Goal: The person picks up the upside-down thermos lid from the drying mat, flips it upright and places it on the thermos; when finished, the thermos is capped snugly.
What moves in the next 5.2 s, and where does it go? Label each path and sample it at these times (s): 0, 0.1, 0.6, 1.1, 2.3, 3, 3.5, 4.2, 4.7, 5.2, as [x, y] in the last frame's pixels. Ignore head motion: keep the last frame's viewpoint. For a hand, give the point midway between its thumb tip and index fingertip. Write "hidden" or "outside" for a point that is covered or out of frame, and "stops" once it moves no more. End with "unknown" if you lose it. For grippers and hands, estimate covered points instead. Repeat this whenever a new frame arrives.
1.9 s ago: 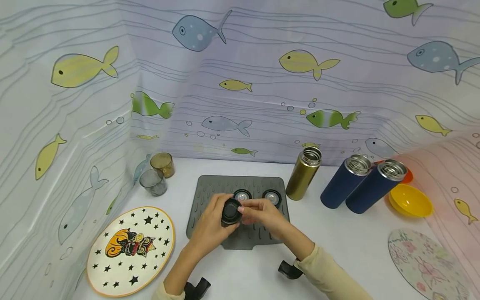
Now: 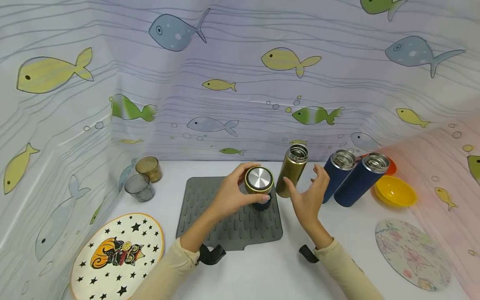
gold thermos lid: [259, 180] [267, 173] [291, 161] [306, 169] [309, 172] stops
gold thermos: [291, 171] [291, 171] [295, 179] [298, 193] stops
left hand: [260, 182] [269, 175] [291, 161] [306, 168] stops
right hand: [295, 171] [297, 166] [292, 168] [294, 184] stops

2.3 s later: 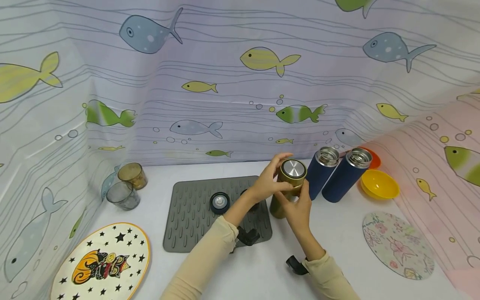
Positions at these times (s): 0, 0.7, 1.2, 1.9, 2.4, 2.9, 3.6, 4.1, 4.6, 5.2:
gold thermos lid: [293, 172] [290, 172] [292, 172] [292, 174] [292, 173] [291, 172] [291, 174] [292, 174] [290, 173] [282, 143]
gold thermos: [284, 194] [283, 195] [284, 195] [284, 195] [284, 195] [283, 195] [283, 196] [284, 195] [283, 196] [275, 166]
left hand: [290, 168] [290, 168] [290, 169] [291, 170] [292, 171] [292, 169] [293, 172] [292, 169] [292, 174] [206, 197]
right hand: [281, 184] [280, 185] [281, 184] [282, 186] [281, 186] [281, 186] [280, 186] [279, 187] [279, 185] [273, 154]

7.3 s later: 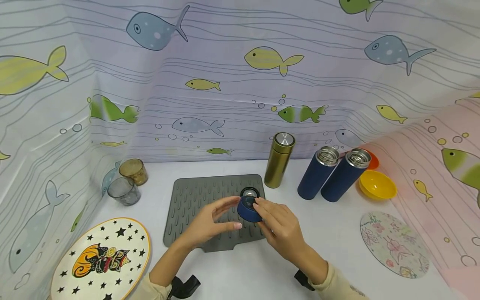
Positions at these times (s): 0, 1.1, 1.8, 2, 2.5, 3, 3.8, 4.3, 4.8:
all-navy thermos lid: [250, 208] [267, 188] [293, 153] [296, 155] [299, 170] [302, 175] stops
navy thermos: [317, 173] [317, 173] [314, 174] [303, 182] [292, 197] stops
left hand: [234, 212] [268, 190] [294, 153] [296, 155] [299, 170] stops
right hand: [250, 214] [304, 182] [314, 162] [304, 168] [291, 181] stops

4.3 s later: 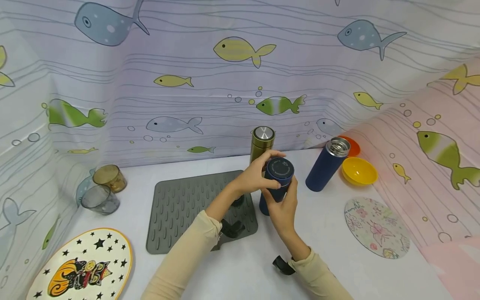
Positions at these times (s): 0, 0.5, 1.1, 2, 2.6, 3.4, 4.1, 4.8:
all-navy thermos lid: [279, 170] [280, 170] [278, 171] [275, 175] [273, 177] [299, 134] stops
navy thermos: [271, 193] [273, 194] [272, 194] [270, 195] [265, 197] [286, 157] stops
navy lid with steel top: [235, 198] [235, 198] [235, 198] [235, 198] [235, 198] [235, 198] [231, 195] [232, 213]
left hand: [280, 168] [281, 168] [278, 166] [275, 172] [278, 180] [232, 184] [231, 196] [236, 213]
right hand: [271, 179] [271, 179] [269, 180] [268, 182] [266, 184] [289, 143] [287, 161] [239, 210]

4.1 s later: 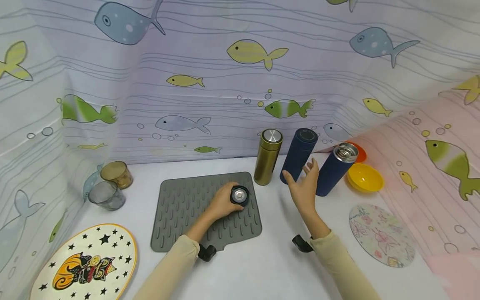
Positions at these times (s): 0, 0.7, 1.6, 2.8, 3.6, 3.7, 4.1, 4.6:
navy lid with steel top: [239, 196] [242, 213] [253, 208] [273, 179] [295, 165] [297, 166] [298, 174] [295, 175]
navy thermos: [335, 170] [335, 170] [335, 170] [335, 170] [313, 181] [304, 185] [284, 198] [283, 199]
left hand: [237, 197] [243, 214] [238, 208] [273, 181] [293, 165] [295, 165] [296, 173] [293, 175]
right hand: [294, 165] [245, 211] [255, 211] [330, 173] [311, 169] [302, 173] [280, 183] [278, 185]

